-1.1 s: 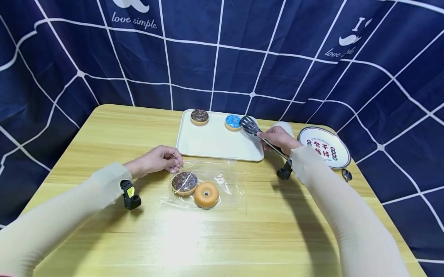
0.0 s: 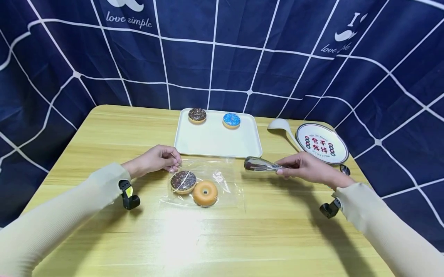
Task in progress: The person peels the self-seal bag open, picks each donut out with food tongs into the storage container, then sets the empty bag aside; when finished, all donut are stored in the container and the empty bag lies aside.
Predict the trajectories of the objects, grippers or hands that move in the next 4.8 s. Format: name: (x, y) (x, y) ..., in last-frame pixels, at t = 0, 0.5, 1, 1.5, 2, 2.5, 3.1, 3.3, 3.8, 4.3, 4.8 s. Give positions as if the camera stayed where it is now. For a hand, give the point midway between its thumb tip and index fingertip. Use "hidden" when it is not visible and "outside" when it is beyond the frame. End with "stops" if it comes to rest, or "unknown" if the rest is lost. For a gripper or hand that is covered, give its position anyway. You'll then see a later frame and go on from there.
metal food tongs: (279, 167) (271, 175) (258, 180) (246, 182) (242, 180) (240, 177) (239, 178) (241, 180) (258, 181) (283, 175) (284, 152)
blue frosted donut: (205, 193) (205, 193) (205, 193) (205, 193) (202, 193) (201, 186) (200, 185) (201, 187) (217, 182) (242, 171) (244, 138)
right hand: (283, 171) (273, 177) (260, 182) (249, 184) (246, 181) (247, 178) (247, 180) (248, 183) (264, 184) (291, 177) (289, 156)

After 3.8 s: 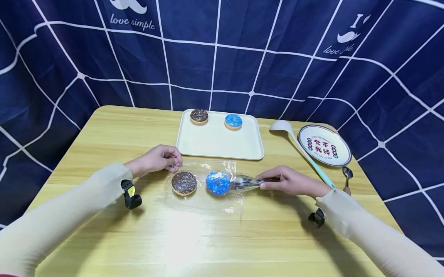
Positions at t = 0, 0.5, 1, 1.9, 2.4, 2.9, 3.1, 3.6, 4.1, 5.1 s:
metal food tongs: (259, 182) (284, 176) (285, 153) (237, 146) (234, 148) (235, 147) (238, 147) (263, 146) (278, 166) (246, 178)
blue frosted donut: (218, 183) (243, 172) (246, 139) (197, 137) stops
right hand: (265, 185) (292, 179) (291, 157) (240, 149) (238, 151) (238, 151) (242, 150) (267, 150) (284, 170) (247, 180)

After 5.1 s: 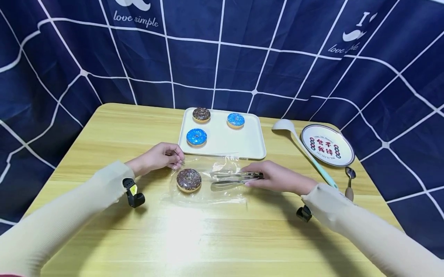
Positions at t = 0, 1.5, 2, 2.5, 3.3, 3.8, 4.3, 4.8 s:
metal food tongs: (248, 177) (228, 180) (241, 177) (269, 175) (286, 150) (276, 147) stops
chocolate sprinkled donut: (189, 180) (185, 183) (201, 178) (229, 170) (249, 138) (240, 136) stops
right hand: (250, 179) (231, 184) (246, 181) (274, 178) (293, 152) (277, 149) stops

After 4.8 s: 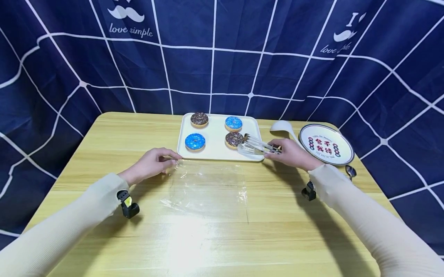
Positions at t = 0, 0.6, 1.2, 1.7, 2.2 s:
metal food tongs: (272, 150) (290, 151) (290, 153) (290, 154) hidden
left hand: (183, 162) (201, 178) (203, 193) (203, 193) unknown
right hand: (273, 152) (294, 153) (297, 159) (296, 160) unknown

